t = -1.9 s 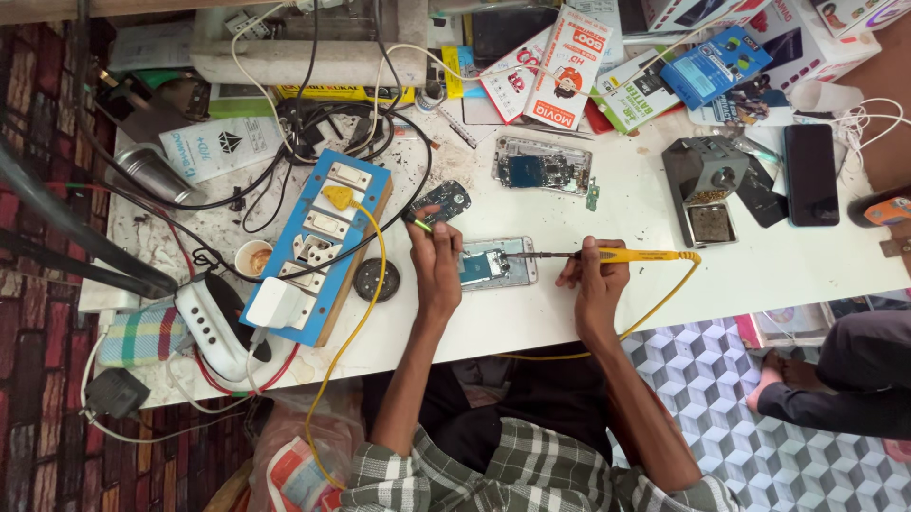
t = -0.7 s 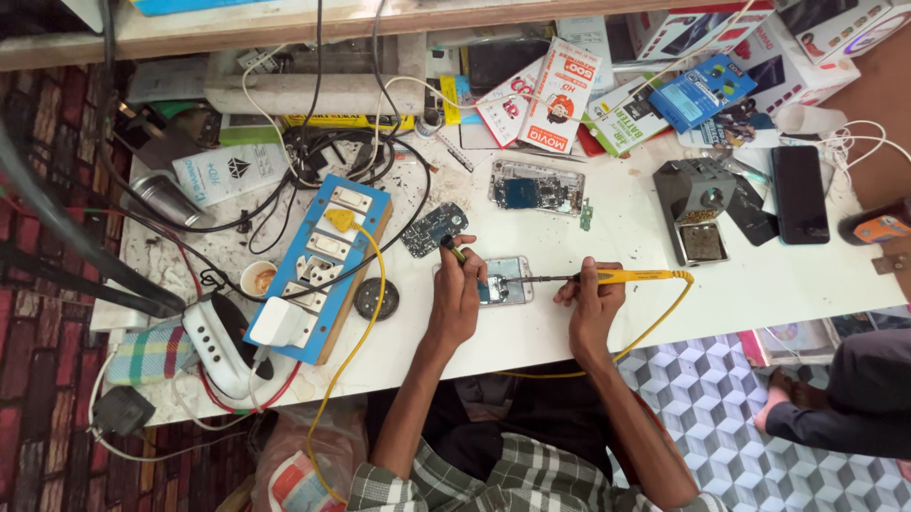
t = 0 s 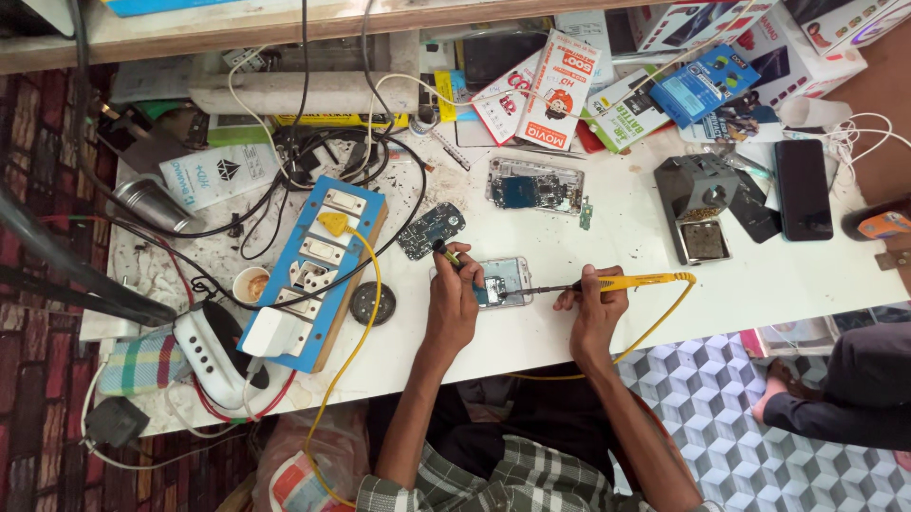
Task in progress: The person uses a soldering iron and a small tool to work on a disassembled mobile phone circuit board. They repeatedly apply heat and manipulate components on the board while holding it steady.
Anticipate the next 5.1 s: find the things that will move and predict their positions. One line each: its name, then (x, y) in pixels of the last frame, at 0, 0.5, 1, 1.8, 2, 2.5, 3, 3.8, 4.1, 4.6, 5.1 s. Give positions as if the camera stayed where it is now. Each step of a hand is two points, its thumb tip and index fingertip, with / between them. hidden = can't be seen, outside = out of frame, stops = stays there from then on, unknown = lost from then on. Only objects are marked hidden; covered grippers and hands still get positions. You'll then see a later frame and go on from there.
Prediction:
left hand: (467, 264)/(467, 248) (466, 267)/(466, 251) (463, 265)/(464, 253) (465, 262)/(463, 254) (465, 263)/(465, 254) (466, 260)/(465, 253) (465, 263)/(463, 254) (462, 259)/(452, 236) (462, 262)/(427, 232) stops
right hand: (590, 267)/(590, 284) (591, 267)/(586, 283) (588, 267)/(588, 287) (589, 268)/(589, 285) (589, 268)/(585, 284) (608, 266)/(588, 274) (604, 265)/(589, 274) stops

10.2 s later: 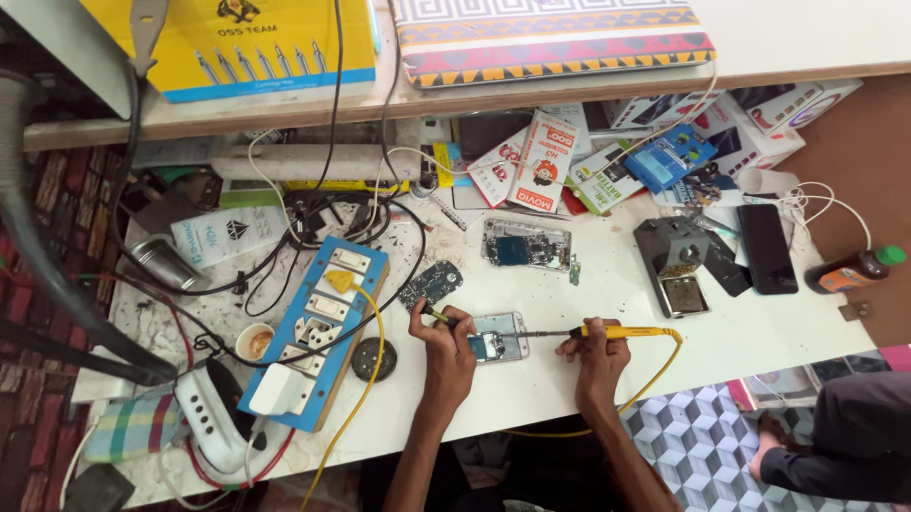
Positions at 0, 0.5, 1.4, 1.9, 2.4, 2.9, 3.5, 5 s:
yellow soldering iron: (606, 331) (602, 334) (601, 338) (604, 342) (603, 341) (605, 343) (603, 339) (601, 353)
right hand: (597, 319)/(583, 325) (591, 319)/(581, 328) (589, 326)/(580, 334) (592, 329)/(581, 336) (591, 328)/(582, 334) (593, 330)/(584, 338) (591, 327)/(581, 334) (587, 339)/(580, 344)

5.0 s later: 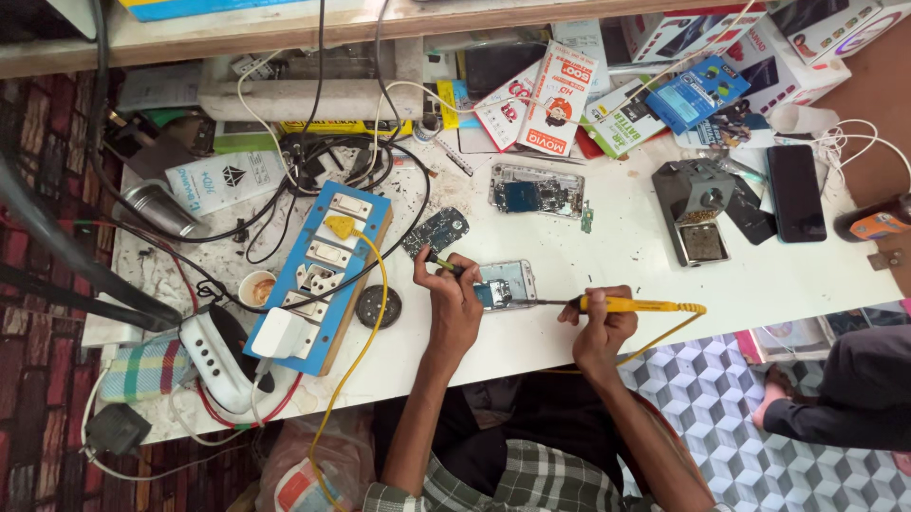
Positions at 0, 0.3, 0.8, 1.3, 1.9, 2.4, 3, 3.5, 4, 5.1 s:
yellow soldering iron: (612, 304) (607, 308) (608, 305) (597, 299) (576, 307) (560, 296) (535, 356) (540, 361) (551, 376) (600, 251)
right hand: (598, 290)/(590, 296) (591, 295)/(586, 299) (595, 292)/(586, 294) (580, 286)/(575, 289) (555, 289)/(554, 295) (535, 278)/(540, 288) (506, 318)/(516, 330) (510, 327)/(519, 333) (523, 340)/(534, 354) (588, 242)/(577, 253)

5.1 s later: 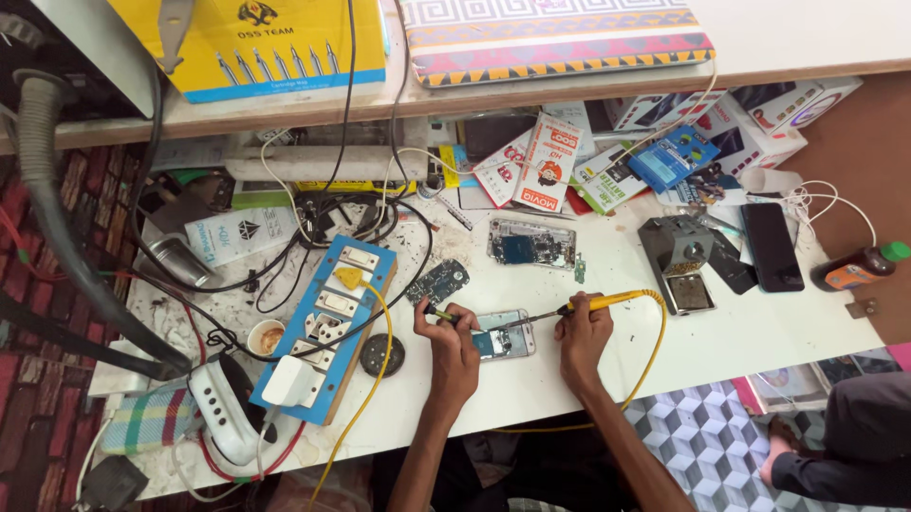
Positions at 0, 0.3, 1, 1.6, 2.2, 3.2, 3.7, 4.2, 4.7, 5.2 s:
yellow soldering iron: (592, 303) (590, 305) (600, 310) (604, 323) (605, 327) (598, 328) (597, 327) (608, 327) stops
right hand: (581, 294)/(571, 305) (579, 295)/(569, 308) (588, 298)/(577, 310) (595, 308)/(584, 321) (595, 313)/(584, 324) (582, 313)/(581, 324) (584, 314)/(581, 321) (599, 313)/(588, 324) stops

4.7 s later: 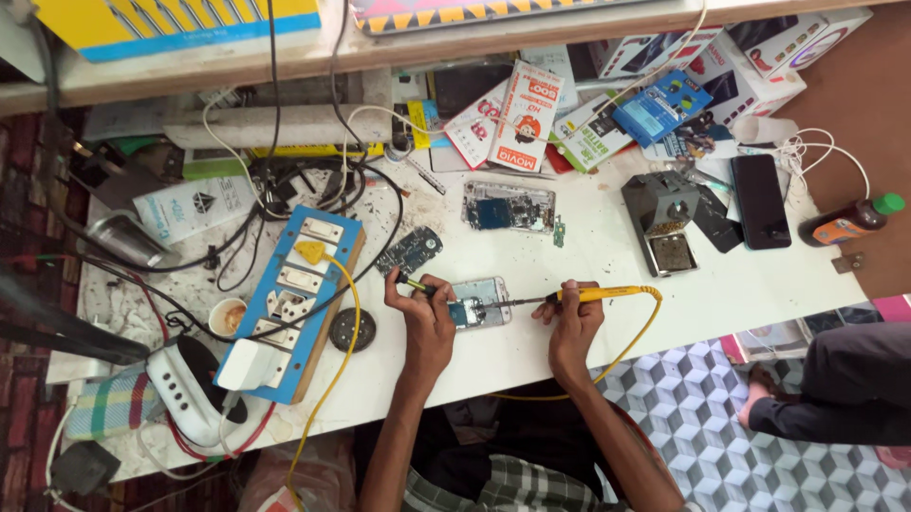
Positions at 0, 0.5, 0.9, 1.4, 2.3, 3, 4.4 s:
yellow soldering iron: (582, 294) (584, 296) (581, 306) (579, 312) (573, 334) (555, 352) (568, 279)
right hand: (571, 281)/(561, 292) (571, 284)/(562, 294) (566, 295)/(565, 290) (556, 304)/(556, 305) (543, 332)/(546, 318) (528, 319)/(544, 354) (545, 268)/(556, 280)

